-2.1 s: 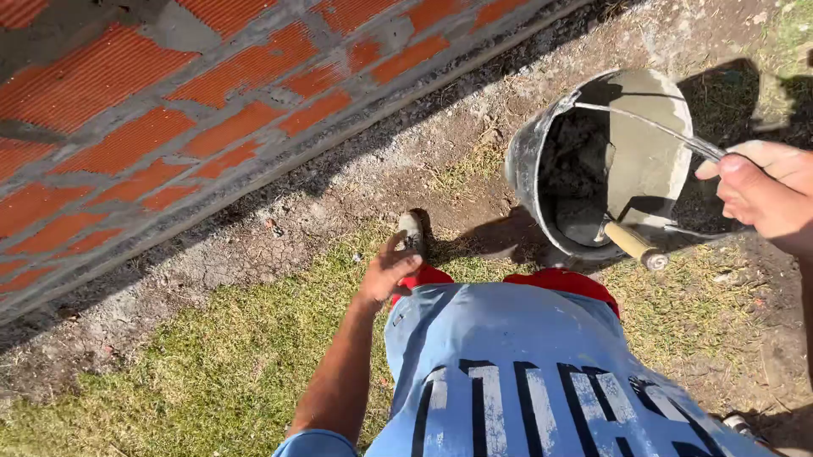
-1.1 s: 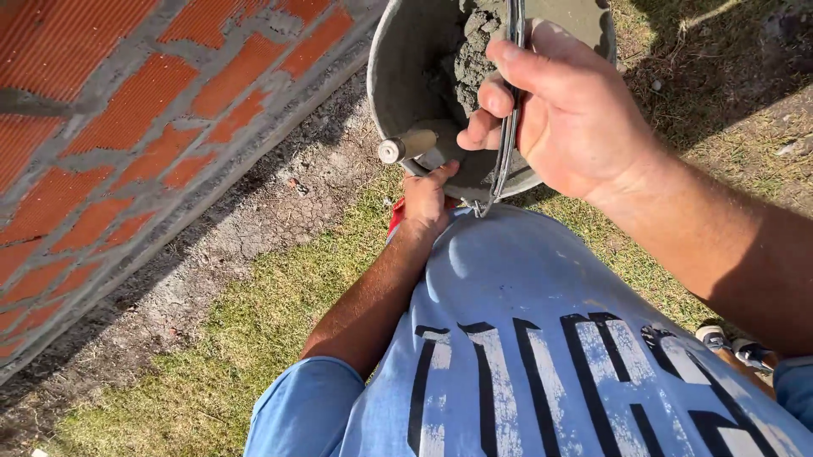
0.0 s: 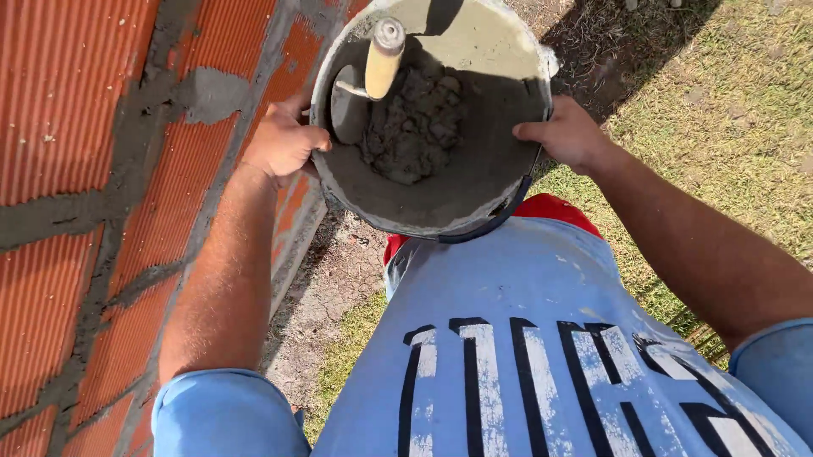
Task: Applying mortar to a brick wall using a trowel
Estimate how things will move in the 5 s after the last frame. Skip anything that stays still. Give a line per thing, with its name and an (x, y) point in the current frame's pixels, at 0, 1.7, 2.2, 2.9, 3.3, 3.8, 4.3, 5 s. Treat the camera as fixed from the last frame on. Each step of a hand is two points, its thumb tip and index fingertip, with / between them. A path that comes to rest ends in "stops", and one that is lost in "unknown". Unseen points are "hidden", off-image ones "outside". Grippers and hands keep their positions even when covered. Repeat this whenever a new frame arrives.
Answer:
gray mortar bucket: (432, 117) (470, 172) (468, 174) (467, 176) (460, 172) (455, 175) (448, 173) (407, 142)
steel trowel with wooden handle: (365, 91) (500, 136) (512, 159) (485, 187) (467, 194) (489, 141) (503, 149) (533, 127)
left hand: (322, 144)/(341, 98) (438, 102)/(426, 115) unknown
right hand: (516, 132)/(510, 122) (535, 154)/(540, 146) (517, 172)/(540, 163) (488, 182)/(499, 201) (494, 221)/(495, 205) (510, 186)/(521, 176) (520, 182)/(533, 177) (555, 134)/(563, 124)

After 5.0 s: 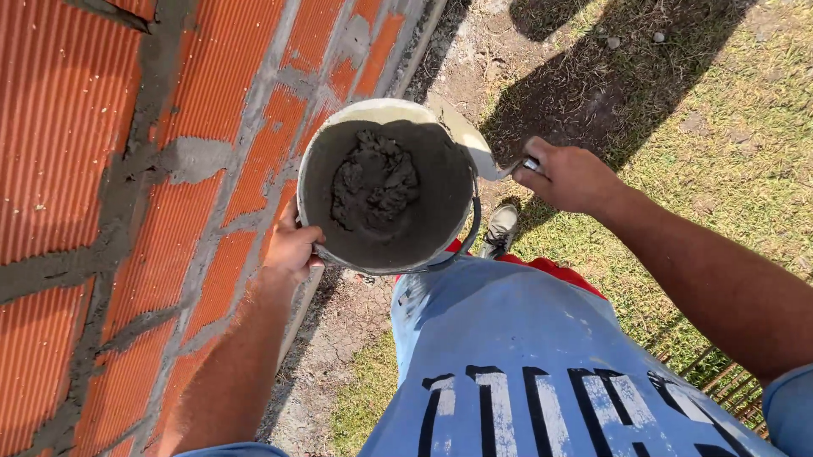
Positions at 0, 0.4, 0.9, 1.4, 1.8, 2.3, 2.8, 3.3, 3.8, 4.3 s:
gray mortar bucket: (386, 187) (425, 167) (455, 132) (444, 85) (410, 130) (367, 179) (360, 168) (365, 167) (360, 177) (360, 180)
steel trowel with wooden handle: (498, 169) (473, 170) (432, 167) (433, 140) (445, 106) outside (339, 41) (334, 8) outside (357, 7)
left hand: (325, 238)/(305, 196) (368, 235)/(352, 191) (379, 181)/(363, 130) (381, 156)/(349, 106) (356, 187)/(326, 160) (310, 230)/(287, 198) (301, 217)/(285, 180) (301, 209)/(290, 170) (302, 227)/(282, 195) (302, 230)/(279, 195)
right hand: (518, 174)/(528, 164) (497, 163)/(516, 151) (450, 169)/(471, 187) (442, 147)/(452, 175) (454, 113)/(438, 124) outside outside (353, 5)/(374, 38) outside outside

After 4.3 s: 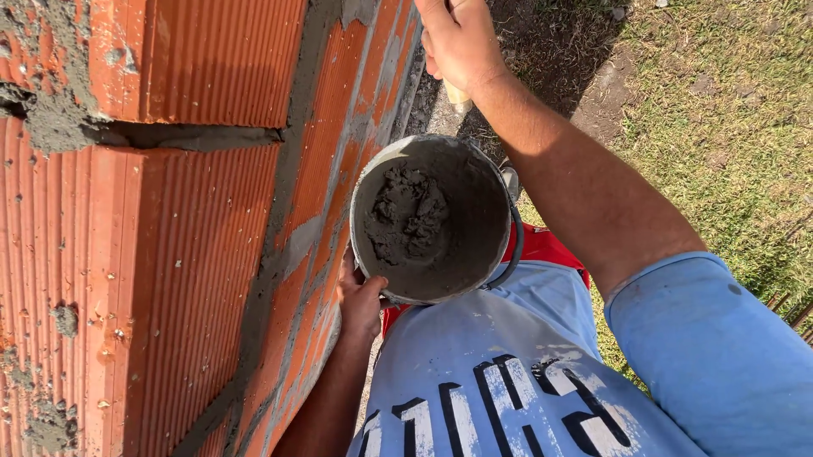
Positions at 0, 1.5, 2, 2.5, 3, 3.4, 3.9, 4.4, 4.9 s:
gray mortar bucket: (431, 218) (420, 226) (418, 228) (415, 234) (416, 236) (420, 240) (461, 249) stops
steel trowel with wooden handle: (450, 57) (423, 55) (445, 57) (428, 100) (384, 95) (527, 235) (541, 267) (519, 195) (485, 191)
left hand: (385, 283)/(346, 249) (375, 290)/(343, 256) (373, 292)/(347, 254) (371, 296)/(340, 260) (373, 298)/(350, 260) (381, 311)/(354, 272) (401, 310)/(379, 261) (403, 308)/(373, 266) (408, 303)/(375, 264)
right hand: outside/(441, 23) (410, 5)/(407, 16) (437, 5)/(428, 14) (402, 36)/(402, 54) (383, 76)/(383, 103) (552, 229)/(572, 243) (559, 253)/(567, 259) (542, 220)/(562, 201) (508, 218)/(514, 199)

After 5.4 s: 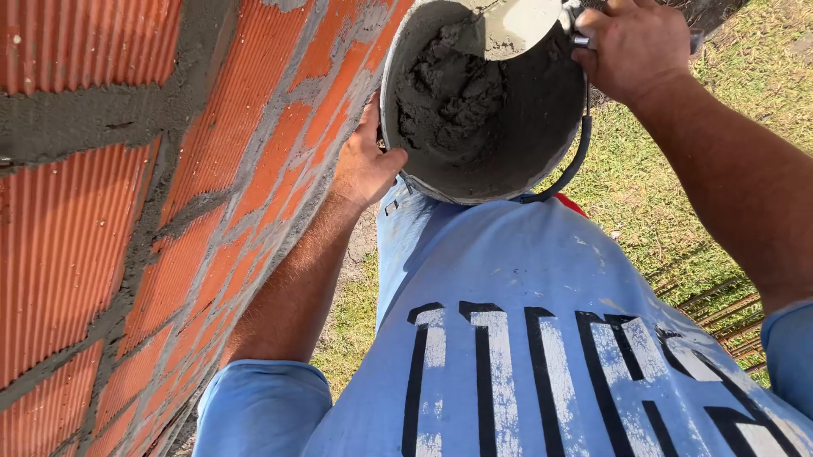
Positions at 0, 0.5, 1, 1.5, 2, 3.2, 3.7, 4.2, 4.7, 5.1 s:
gray mortar bucket: (483, 91) (478, 92) (491, 103) (492, 94) (492, 85) (478, 89) (456, 84) (421, 108) (412, 170) (386, 189)
steel trowel with wooden handle: (554, 18) (547, 96) (525, 135) (528, 139) (538, 91) (456, 123) (454, 139) (496, 83) (374, 69) (309, 31)
left hand: (398, 154)/(372, 94) (402, 156)/(370, 97) (400, 158)/(381, 95) (404, 155)/(385, 91) (412, 148)/(384, 87) (418, 173)/(373, 107) (414, 193)/(358, 132) (370, 194)/(339, 150) (352, 217)/(344, 171) (328, 234)/(321, 189)
right hand: (570, 53)/(589, 25) (560, 118)/(570, 95) (538, 120)/(548, 110) (547, 137)/(546, 126) (566, 112)/(561, 90) (488, 134)/(494, 117) (465, 155)/(477, 148) (506, 113)/(489, 108) (374, 99)/(369, 93) (339, 79)/(321, 35)

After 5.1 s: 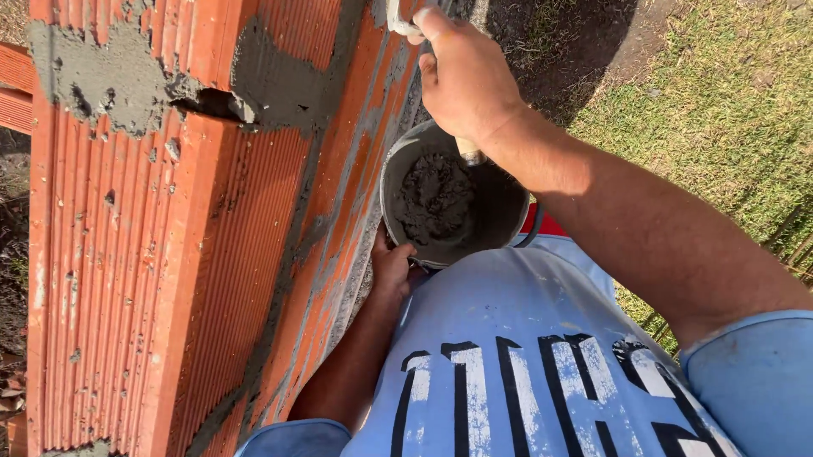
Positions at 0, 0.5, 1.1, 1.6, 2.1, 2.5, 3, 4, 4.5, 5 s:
gray mortar bucket: (455, 194) (450, 202) (431, 218) (431, 221) (430, 216) (432, 214) (430, 219) (434, 208) (429, 197) (444, 167)
steel trowel with wooden handle: (404, 25) (392, 99) (454, 32) (436, 31) (378, 50) (412, 115) (394, 83) (385, 50) outside (456, 9)
left hand: (412, 252)/(391, 216) (412, 253)/(386, 214) (392, 279)/(368, 246) (389, 280)/(365, 247) (386, 273)/(369, 237) (390, 273)/(365, 239) (389, 278)/(361, 246) (390, 262)/(372, 224) (387, 259)/(369, 224) (404, 223)/(379, 199)
right hand: (433, 60)/(413, 26) (417, 119)/(405, 87) (476, 22)/(476, 52) outside/(441, 23) (387, 48)/(404, 75) (427, 106)/(442, 139) (405, 76)/(414, 113) (396, 41)/(406, 76) outside/(403, 17) outside/(469, 23)

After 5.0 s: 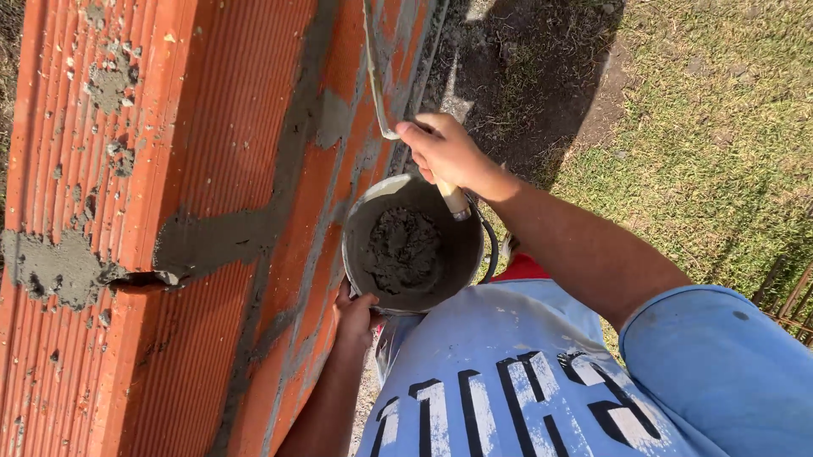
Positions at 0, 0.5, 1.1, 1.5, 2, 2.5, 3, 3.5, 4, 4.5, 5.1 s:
gray mortar bucket: (413, 244) (436, 204) (490, 155) (510, 173) (504, 176) (494, 188) (499, 187) (510, 179) (477, 183) (429, 191) (417, 230)
steel trowel with wooden handle: (390, 132) (655, 146) (639, 119) (551, 165) (543, 196) (513, 175) (544, 176) (547, 220) (519, 190) (481, 65) (358, 72)
left hand: (376, 300)/(353, 275) (398, 275)/(375, 249) (442, 223)/(411, 201) (459, 238)/(423, 202) (461, 252)/(416, 213) (464, 271)/(415, 230) (466, 270)/(417, 229) (475, 264)/(424, 219) (472, 278)/(408, 251) (421, 268)/(370, 250) (373, 287)/(347, 252)
right hand: (400, 122)/(405, 140) (679, 148)/(678, 160) (675, 97)/(655, 96) (554, 148)/(564, 146) (542, 185)/(561, 183) (534, 168)/(525, 154) (542, 160)/(538, 147) (545, 192)/(572, 183) (530, 177)/(545, 197) (508, 62)/(494, 77) (378, 76)/(379, 88)

